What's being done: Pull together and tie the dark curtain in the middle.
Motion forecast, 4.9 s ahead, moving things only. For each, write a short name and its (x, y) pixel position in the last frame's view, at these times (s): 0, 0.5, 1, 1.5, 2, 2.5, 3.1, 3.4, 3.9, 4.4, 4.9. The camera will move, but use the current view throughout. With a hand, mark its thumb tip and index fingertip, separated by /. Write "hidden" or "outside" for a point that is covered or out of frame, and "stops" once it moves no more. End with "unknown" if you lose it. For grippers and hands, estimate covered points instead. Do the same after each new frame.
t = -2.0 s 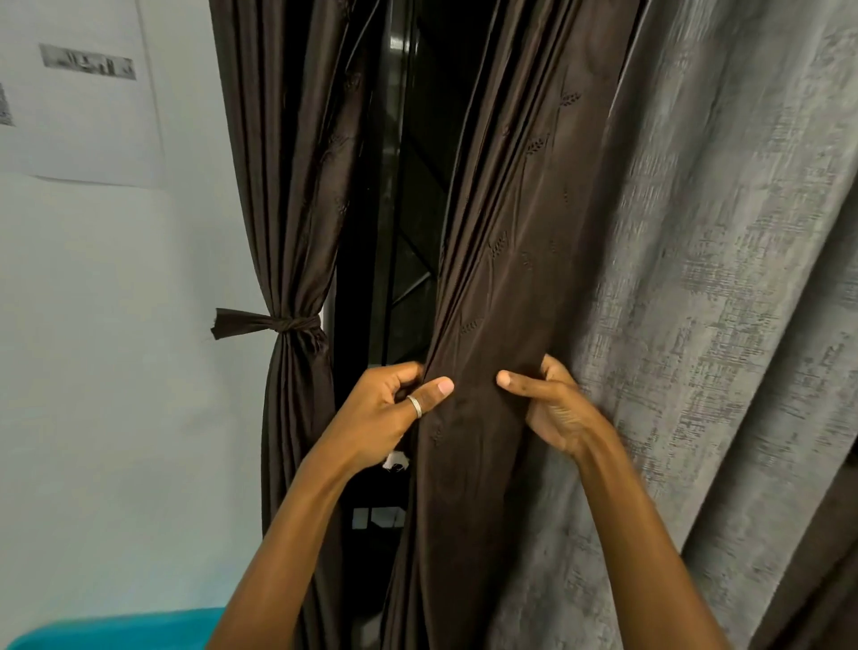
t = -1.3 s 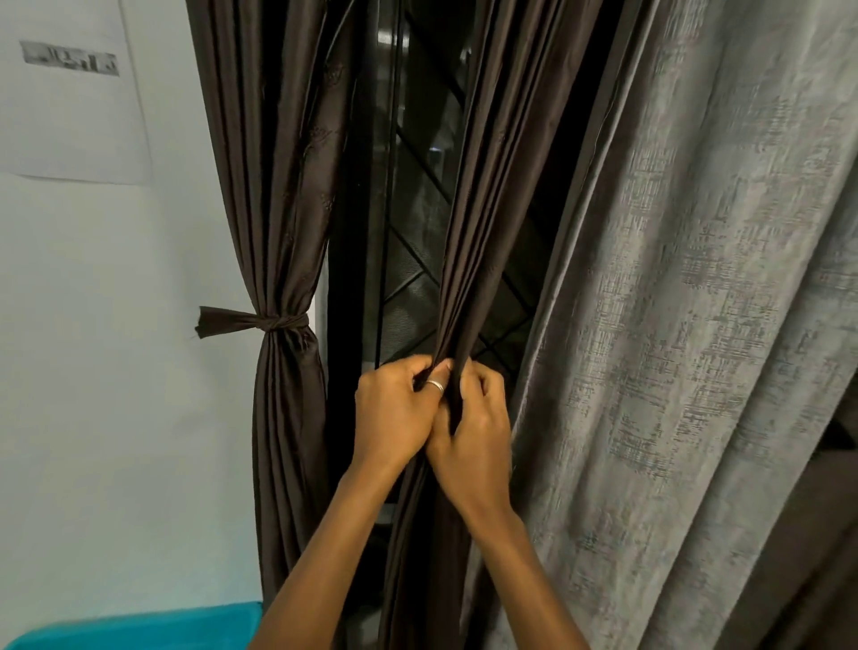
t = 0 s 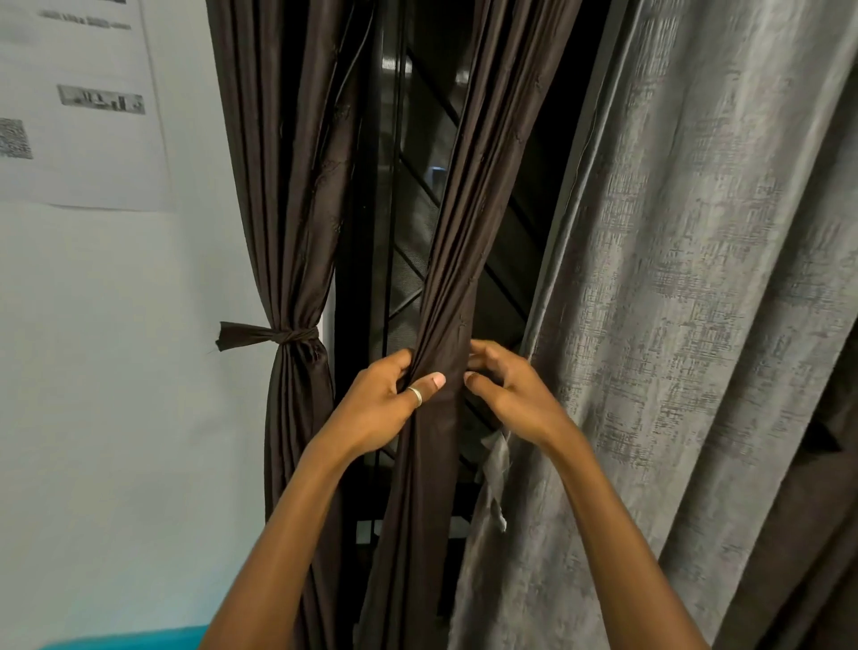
dark brown tieback strap: hidden (480, 372) (441, 396) (441, 392) (441, 387) (441, 383) (445, 357) (436, 369) (436, 379) (447, 378) (458, 382)
left hand: (440, 377)/(443, 354) (436, 361)/(406, 339) (429, 361)/(408, 348) (461, 357)/(459, 347) (449, 395)/(444, 358) (432, 367)/(432, 365) (432, 378)/(440, 381) (426, 378)/(434, 383) (432, 365)/(437, 361) (437, 364)/(440, 357) (439, 377)/(437, 365)
right hand: (467, 378)/(450, 346) (480, 370)/(480, 366) (458, 386)/(452, 366) (434, 408)/(433, 371) (433, 416)/(444, 373) (464, 401)/(461, 395) (443, 349)/(464, 331) (453, 375)/(434, 340) (407, 410)/(438, 385) (450, 397)/(454, 365) (474, 389)/(478, 388)

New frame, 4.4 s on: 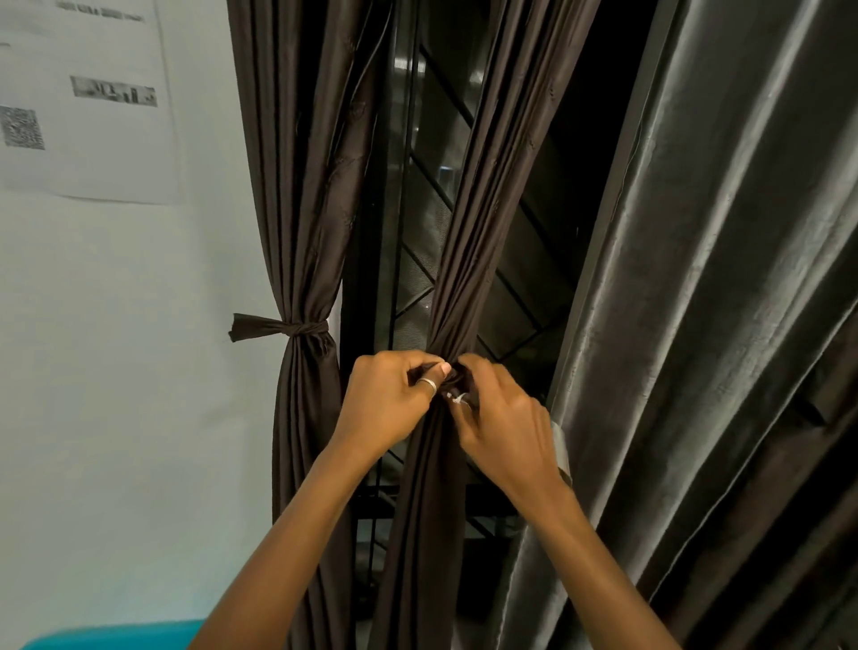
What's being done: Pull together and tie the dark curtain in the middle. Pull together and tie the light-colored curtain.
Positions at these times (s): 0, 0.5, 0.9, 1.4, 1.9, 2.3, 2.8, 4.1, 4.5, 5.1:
dark brown curtain: (453, 324) (466, 332) (470, 332) (461, 336) (485, 350) stops
light grey textured curtain: (697, 308) (697, 308) (697, 308) (697, 308) (697, 308) (697, 308) (697, 308) (664, 372) (684, 377) (686, 383)
dark brown tieback strap: (453, 379) (465, 384) (469, 381) (459, 378) (478, 381) (486, 364) stops
left hand: (445, 364)/(447, 358) (446, 378)/(444, 365) (438, 384)/(437, 373) (429, 378)/(428, 371) (458, 405)/(452, 394) (494, 431)/(493, 406) (537, 420)/(523, 401) (540, 459)/(532, 461) (535, 472)/(531, 473) (562, 470)/(555, 478)
right hand: (456, 398)/(462, 366) (481, 390)/(486, 390) (511, 380)/(512, 381) (492, 388)/(495, 392) (475, 421)/(492, 393) (488, 447)/(477, 422) (532, 375)/(545, 370) (541, 443)/(552, 473) (572, 472)/(569, 472) (666, 466)/(676, 475)

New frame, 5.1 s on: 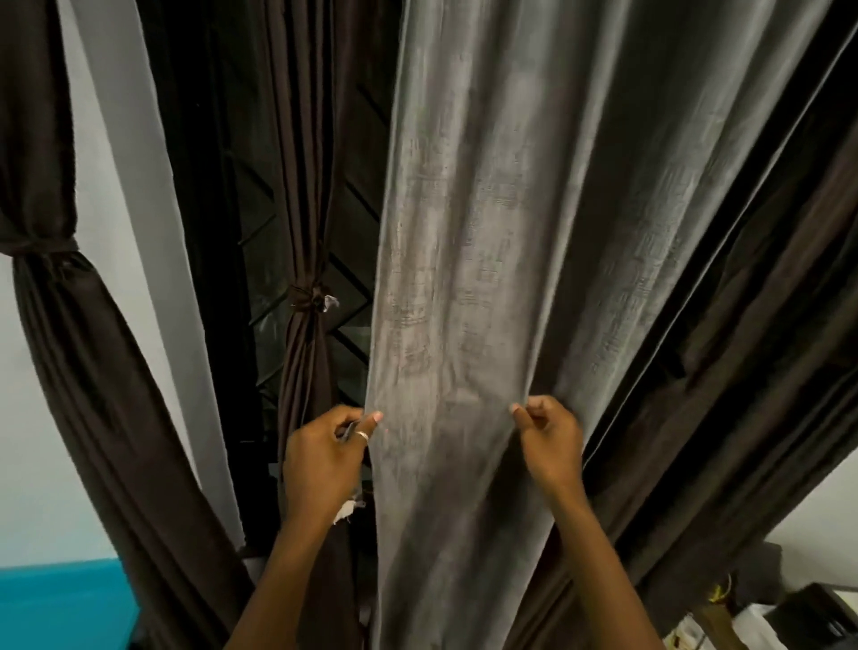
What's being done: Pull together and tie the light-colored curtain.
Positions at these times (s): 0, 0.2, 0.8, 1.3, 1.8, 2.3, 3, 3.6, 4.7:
light grey textured curtain: (496, 315) (480, 315) (547, 333) (547, 346) (538, 368) (545, 361) (558, 367) (561, 368) (622, 380)
left hand: (378, 413)/(373, 422) (353, 400)/(350, 405) (431, 438)/(434, 420) (446, 412)/(434, 434) (440, 418)/(428, 443) (436, 421)/(424, 446) (484, 444)/(484, 457) (473, 423)/(455, 460) (521, 439)/(521, 458)
right hand: (516, 408)/(520, 418) (533, 419)/(536, 427) (440, 441)/(434, 446) (447, 445)/(434, 452) (559, 428)/(588, 420) (631, 439)/(648, 474) (483, 462)/(477, 442) (583, 455)/(598, 433) (526, 465)/(516, 451)

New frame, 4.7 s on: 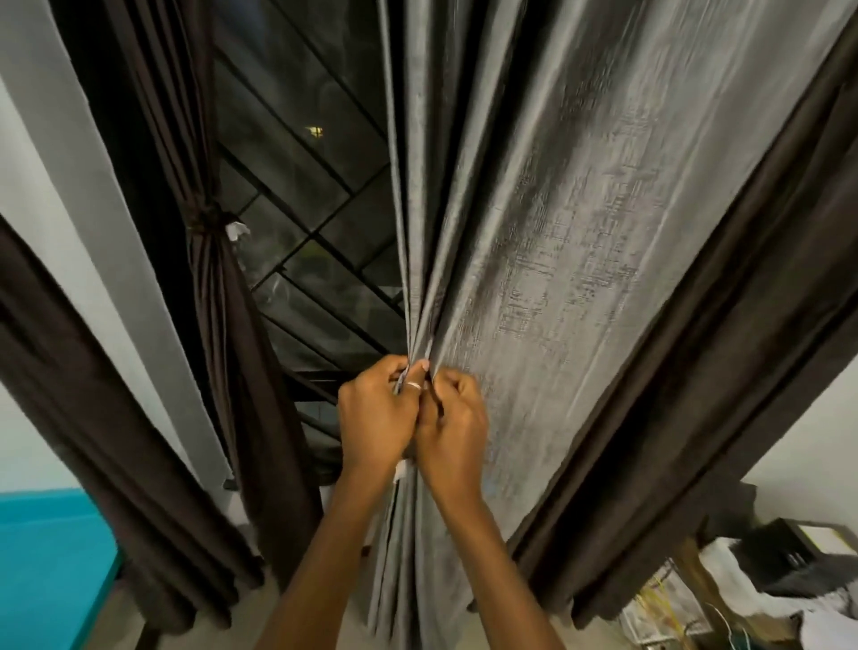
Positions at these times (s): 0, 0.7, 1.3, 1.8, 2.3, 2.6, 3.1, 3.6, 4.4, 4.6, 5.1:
light grey textured curtain: (516, 295) (517, 312) (516, 304) (526, 287) (514, 292) (519, 295) (473, 296) (462, 296) (464, 297) (460, 297) (455, 292)
left hand: (420, 358)/(421, 377) (429, 350)/(418, 380) (415, 351)/(409, 376) (420, 344)/(414, 374) (422, 346)/(418, 374) (422, 347)/(417, 375) (447, 354)/(445, 369) (441, 362)/(440, 374) (435, 367)/(433, 370) (435, 368)/(437, 372) (439, 360)/(425, 384)
right hand: (429, 385)/(425, 372) (419, 372)/(405, 373) (409, 394)/(409, 369) (588, 346)/(627, 329) (571, 354)/(617, 339) (585, 357)/(596, 350) (484, 379)/(487, 352) (467, 383)/(459, 359) (433, 388)/(438, 383) (428, 388)/(432, 381) (460, 368)/(472, 340)

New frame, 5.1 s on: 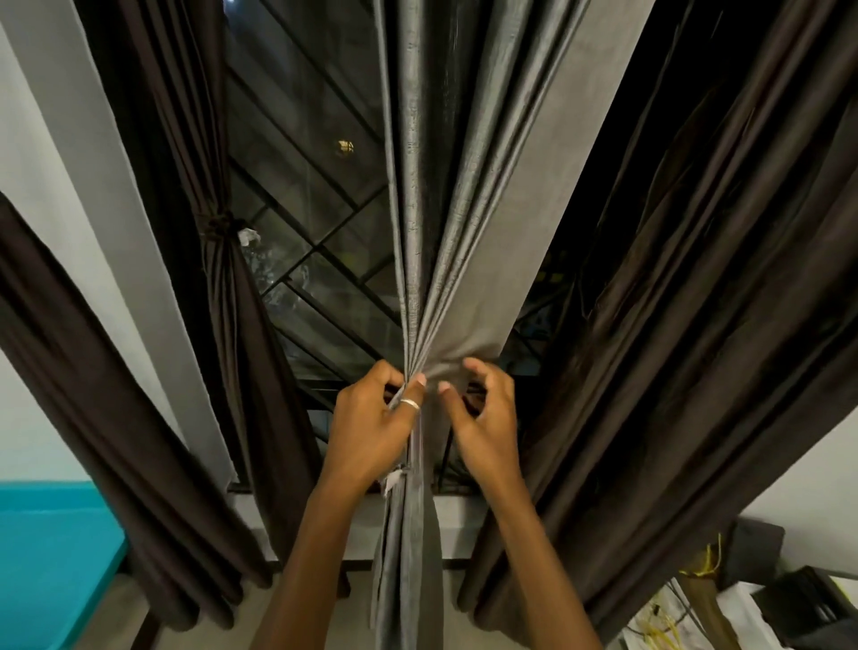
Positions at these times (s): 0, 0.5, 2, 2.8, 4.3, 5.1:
light grey textured curtain: (442, 308) (439, 313) (429, 312) (407, 302) (395, 302) (403, 308)
grey tieback strap: hidden hidden hidden (450, 355) (410, 407) (393, 378)
left hand: (421, 377)/(405, 401) (412, 386)/(392, 408) (446, 362)/(415, 380) (414, 366)/(387, 388) (371, 401)/(388, 368) (426, 356)/(401, 405)
right hand: (445, 386)/(459, 358) (445, 385)/(430, 361) (405, 428)/(420, 379) (444, 364)/(430, 359) (431, 405)/(421, 368) (393, 426)/(404, 365)

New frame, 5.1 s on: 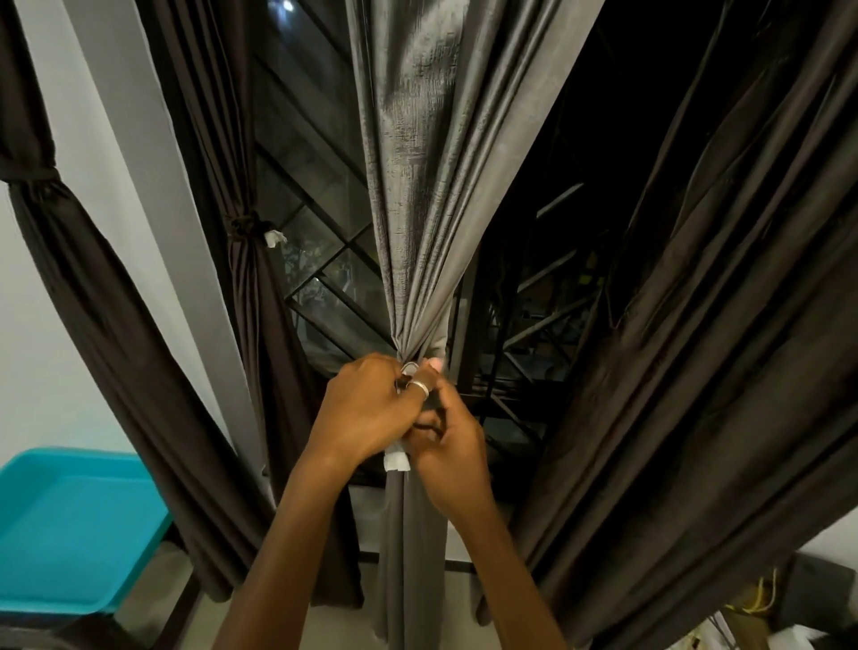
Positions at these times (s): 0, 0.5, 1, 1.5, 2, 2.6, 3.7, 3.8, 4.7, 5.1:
light grey textured curtain: (421, 306) (409, 303) (401, 298) (400, 299) (402, 298) (387, 292) (403, 292) (405, 294) (417, 292) (420, 294)
grey tieback strap: (408, 375) (411, 360) (414, 345) (414, 380) (411, 357) (401, 368) (418, 371) (420, 369) (426, 370) (427, 368)
left hand: (439, 355)/(413, 403) (435, 348)/(423, 372) (423, 343)/(407, 360) (403, 361)/(394, 376) (403, 365)/(410, 383) (393, 352)/(392, 377) (398, 344)/(402, 360) (400, 343)/(403, 365) (405, 351)/(415, 351) (399, 360)/(400, 345)

